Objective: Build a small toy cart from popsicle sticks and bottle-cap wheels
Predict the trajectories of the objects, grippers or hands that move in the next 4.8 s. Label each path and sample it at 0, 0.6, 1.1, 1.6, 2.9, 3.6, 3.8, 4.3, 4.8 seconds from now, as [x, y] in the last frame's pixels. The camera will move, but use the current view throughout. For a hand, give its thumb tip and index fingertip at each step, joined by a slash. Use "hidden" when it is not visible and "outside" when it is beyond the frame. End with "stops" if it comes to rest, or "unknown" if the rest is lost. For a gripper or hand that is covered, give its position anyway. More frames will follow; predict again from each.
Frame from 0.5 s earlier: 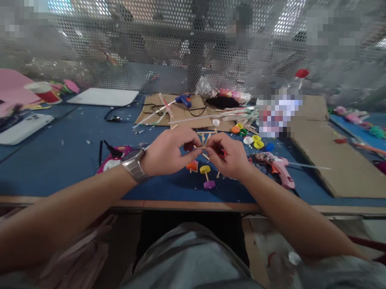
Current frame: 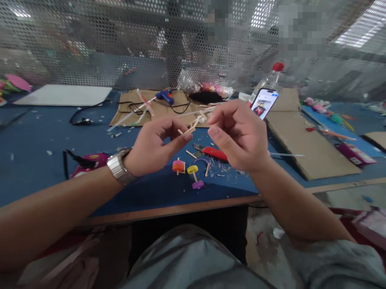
small wooden stick frame: [192, 126] [194, 151] [196, 166] [192, 150] [170, 142] [177, 133] [176, 131] [174, 132] [172, 139]
left hand: [193, 135]/[186, 137] [186, 162]/[187, 163] [190, 185]/[192, 174] [189, 158]/[186, 162] [165, 141]/[167, 150] [171, 144]/[174, 146] [172, 144]/[175, 144] [171, 142]/[174, 141] [175, 142]/[178, 150]
right hand: [207, 130]/[209, 128] [227, 223]/[226, 223] unknown

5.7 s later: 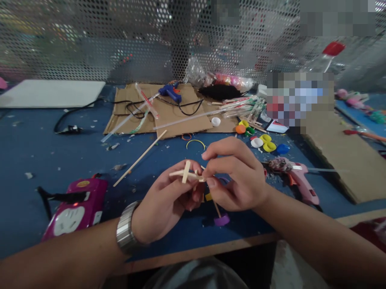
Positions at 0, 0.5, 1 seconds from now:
small wooden stick frame: [188, 174] [199, 183] [198, 176]
left hand: [204, 176]/[200, 177] [209, 181]/[201, 183] [206, 181]/[206, 188]
right hand: [210, 175]/[205, 177] [212, 176]/[206, 174] [209, 186]/[207, 186]

